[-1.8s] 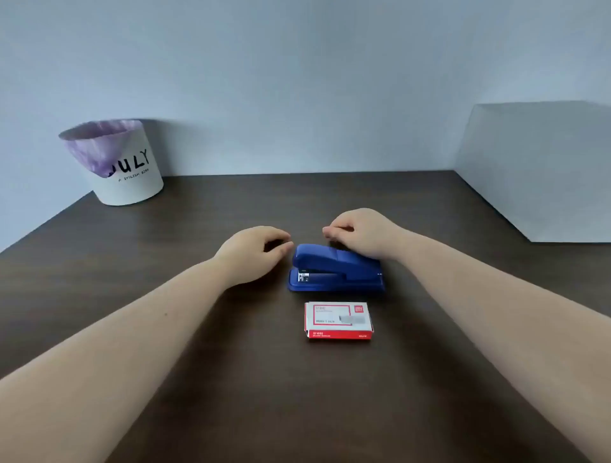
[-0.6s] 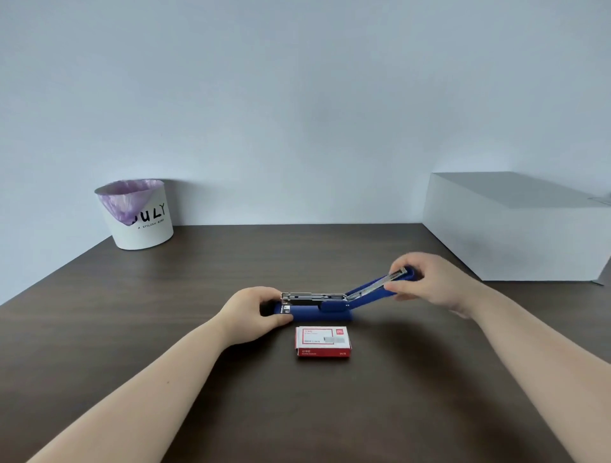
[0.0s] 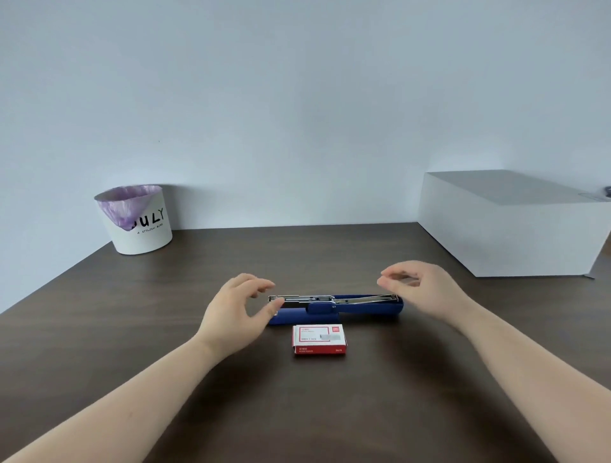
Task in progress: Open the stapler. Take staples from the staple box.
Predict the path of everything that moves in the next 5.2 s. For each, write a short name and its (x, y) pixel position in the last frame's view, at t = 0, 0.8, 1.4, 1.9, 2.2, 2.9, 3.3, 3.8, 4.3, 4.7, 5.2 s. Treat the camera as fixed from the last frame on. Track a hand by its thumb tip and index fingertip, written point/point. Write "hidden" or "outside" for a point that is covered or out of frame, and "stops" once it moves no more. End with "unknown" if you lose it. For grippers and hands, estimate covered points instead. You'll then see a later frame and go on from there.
red and white staple box: (319, 339) (317, 311) (317, 319) (309, 318) (297, 309) (298, 320) (291, 315) (296, 309) (300, 320) stops
silver strip of staples: hidden hidden hidden hidden (331, 313) (330, 323) (332, 297) (353, 291) (337, 306) (335, 308) (329, 307)
left hand: (284, 302)/(277, 287) (315, 328)/(311, 298) (314, 337)/(311, 310) (305, 334)/(302, 306) (292, 321)/(290, 295) (294, 329)/(295, 308) (284, 325)/(283, 305) (289, 320)/(283, 301) (294, 331)/(290, 308) (295, 332)/(290, 309) (296, 336)/(291, 311)
right hand: (379, 282)/(380, 276) (351, 291)/(345, 298) (348, 314)/(333, 305) (337, 327)/(337, 312) (346, 320)/(344, 306) (332, 324)/(322, 314) (333, 296)/(331, 295) (355, 290)/(341, 284) (331, 313)/(332, 306) (331, 318)/(327, 307) (327, 313)/(323, 301)

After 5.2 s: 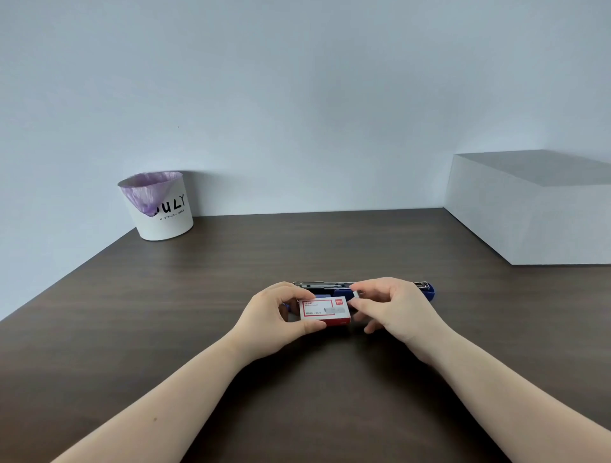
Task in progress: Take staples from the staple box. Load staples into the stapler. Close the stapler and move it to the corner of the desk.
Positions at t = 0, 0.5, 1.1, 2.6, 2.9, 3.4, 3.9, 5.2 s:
blue stapler: (343, 290) (343, 290) (343, 290) (343, 290) (343, 290) (343, 290) (343, 290) (315, 299)
red and white staple box: (325, 311) (330, 323) stops
silver strip of staples: (355, 295) (363, 283) (347, 276) (340, 286) (333, 286) (306, 286) (308, 286) hidden
left hand: (323, 324)/(317, 298) (327, 342)/(322, 309) (271, 290)/(278, 277) (297, 304)/(300, 286) (297, 306)/(300, 287) stops
right hand: (354, 301)/(350, 288) (364, 288)/(357, 278) (350, 278)/(346, 273) (353, 275)/(349, 276) (344, 282)/(338, 283) (318, 278)/(309, 282) (327, 280)/(327, 277) (300, 289)/(292, 273)

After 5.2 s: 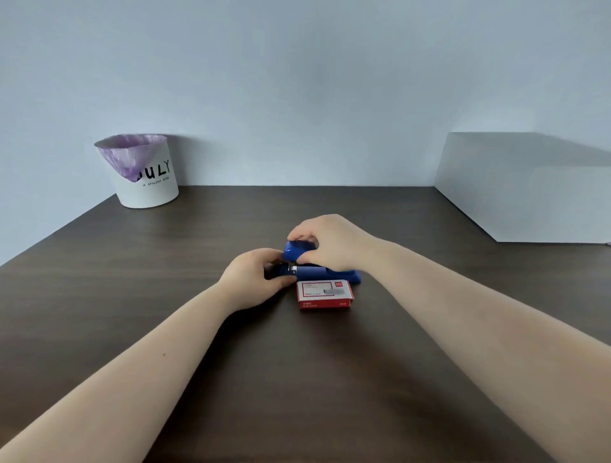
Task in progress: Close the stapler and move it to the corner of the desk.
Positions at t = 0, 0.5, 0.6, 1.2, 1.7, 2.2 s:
blue stapler: (315, 266) (320, 261) (328, 254) (414, 202) (426, 183) (427, 183)
left hand: (293, 276)/(292, 260) (270, 239)/(275, 240) (280, 236)/(280, 248) (358, 207)/(352, 216) (378, 201)/(371, 208) (380, 202)/(373, 209)
right hand: (297, 258)/(289, 242) (317, 260)/(328, 255) (326, 253)/(336, 249) (411, 201)/(425, 203) (427, 183)/(431, 185) (434, 184)/(440, 179)

